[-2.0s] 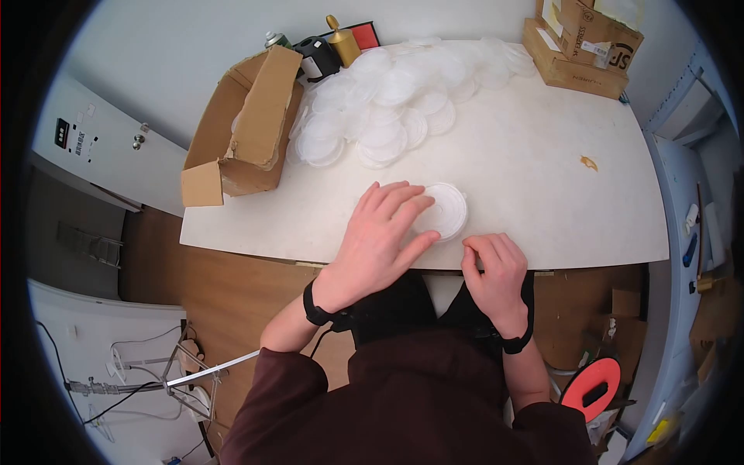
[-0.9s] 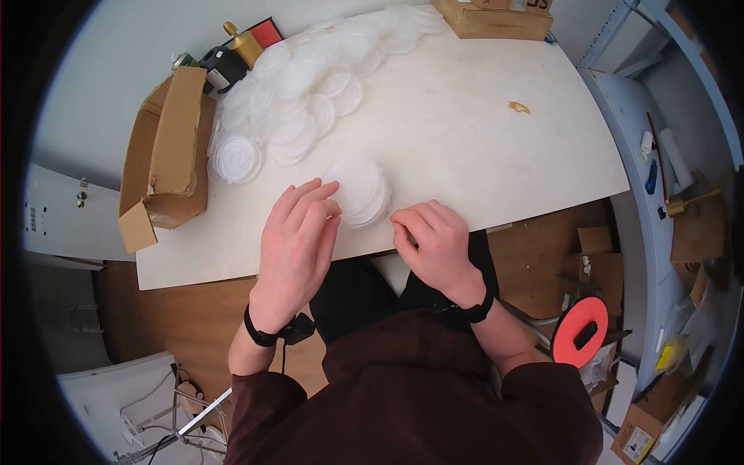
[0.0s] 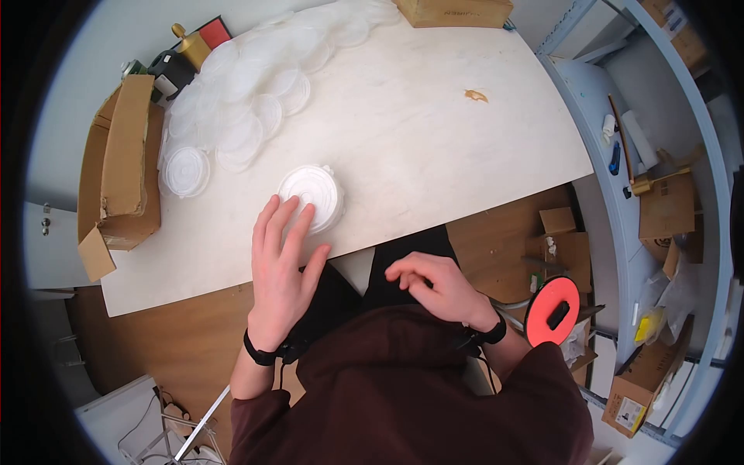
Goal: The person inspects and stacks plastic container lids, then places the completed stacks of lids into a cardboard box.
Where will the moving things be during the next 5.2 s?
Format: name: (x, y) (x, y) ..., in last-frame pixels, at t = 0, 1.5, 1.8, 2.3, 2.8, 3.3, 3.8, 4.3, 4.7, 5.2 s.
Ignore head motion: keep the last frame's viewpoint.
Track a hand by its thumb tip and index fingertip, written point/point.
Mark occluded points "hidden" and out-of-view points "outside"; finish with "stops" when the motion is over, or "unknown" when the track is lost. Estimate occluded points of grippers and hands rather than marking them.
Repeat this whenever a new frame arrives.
stack of white plastic lids: (312, 200) (312, 200) (312, 200) (312, 200) (317, 198) (312, 224) (79, 169) (108, 133) (131, 127) (137, 135)
translucent plastic lid: (186, 170) (184, 172) (182, 183) (315, 195) hidden hidden hidden hidden hidden hidden
left hand: (320, 247)/(312, 207) (198, 189)/(185, 189) (200, 208)/(179, 191) (316, 235)/(308, 197) (320, 225)/(285, 172) (320, 258)/(267, 209) (153, 280)/(132, 267) (170, 254)/(162, 248) stops
right hand: (408, 280)/(391, 274) (371, 212)/(368, 208) (369, 211)/(369, 208) (371, 210)/(370, 208) (358, 219)/(366, 185) (331, 240)/(328, 180) (71, 184)/(79, 120) (101, 140)/(115, 117) (124, 131)/(136, 112) (133, 135)/(145, 116)

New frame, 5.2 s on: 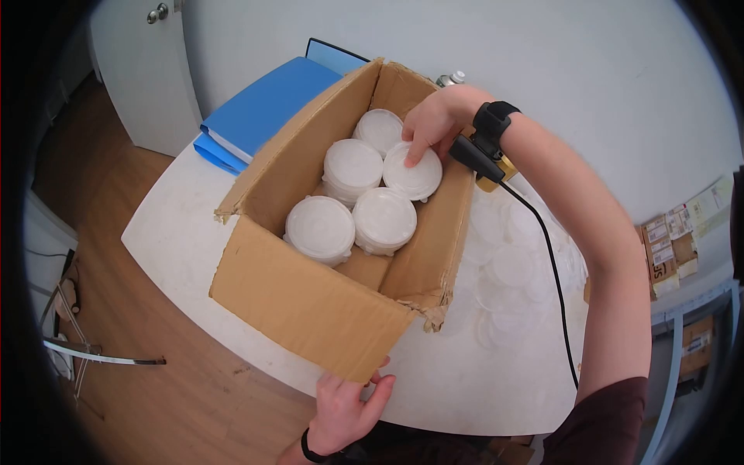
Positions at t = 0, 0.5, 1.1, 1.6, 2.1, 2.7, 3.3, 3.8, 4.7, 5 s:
left hand: (386, 377)/(382, 363) (383, 379)/(379, 363) (383, 380)/(381, 364) (385, 375)/(380, 360) (368, 368)/(369, 366) (458, 461)/(469, 450) (413, 397)/(410, 377) (415, 402)/(412, 385) stops
right hand: (412, 166)/(419, 153) (408, 170)/(426, 161) (402, 190)/(402, 174) (379, 185)/(356, 164) (499, 451)/(482, 427) (486, 440)/(491, 430) (488, 427)/(488, 425) (490, 421)/(489, 420) stops

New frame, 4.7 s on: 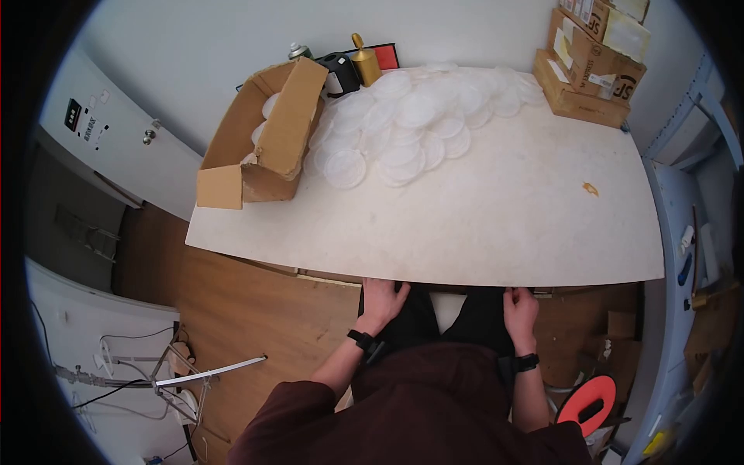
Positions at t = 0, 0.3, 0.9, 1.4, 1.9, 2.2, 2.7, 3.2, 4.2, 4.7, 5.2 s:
translucent plastic lid: (344, 167) (344, 167) (344, 167) (344, 167) (344, 167) (344, 167) (348, 168) (382, 206) (446, 228) (446, 228) hidden
translucent plastic lid: (401, 162) (401, 162) (401, 162) (401, 162) (401, 162) (401, 162) (401, 162) (401, 162) (395, 159) (439, 223) (447, 238)
left hand: (408, 283)/(399, 263) (405, 282)/(398, 263) (405, 282)/(398, 262) (408, 283)/(399, 263) (408, 284)/(397, 262) (398, 354)/(420, 327) (356, 185)/(341, 144) (394, 222)/(389, 174) (391, 166)/(394, 160) (423, 245)/(429, 238) (441, 264)/(428, 246)

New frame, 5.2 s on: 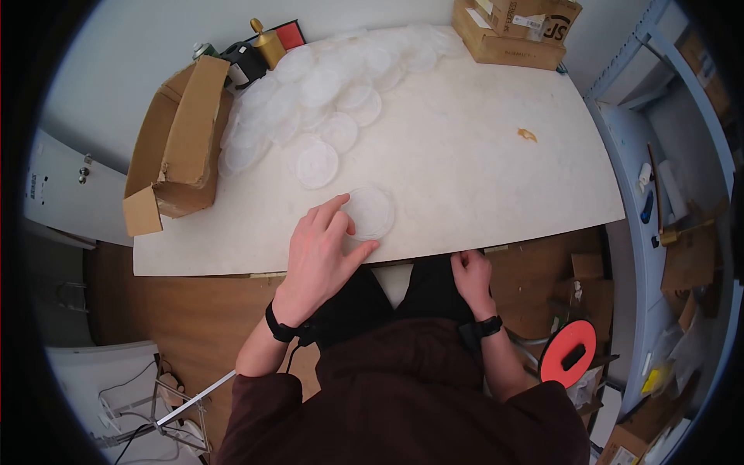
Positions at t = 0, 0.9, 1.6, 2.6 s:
left hand: (366, 243)/(346, 227) (368, 237)/(353, 189) (362, 242)/(352, 199) (311, 193)/(310, 186)

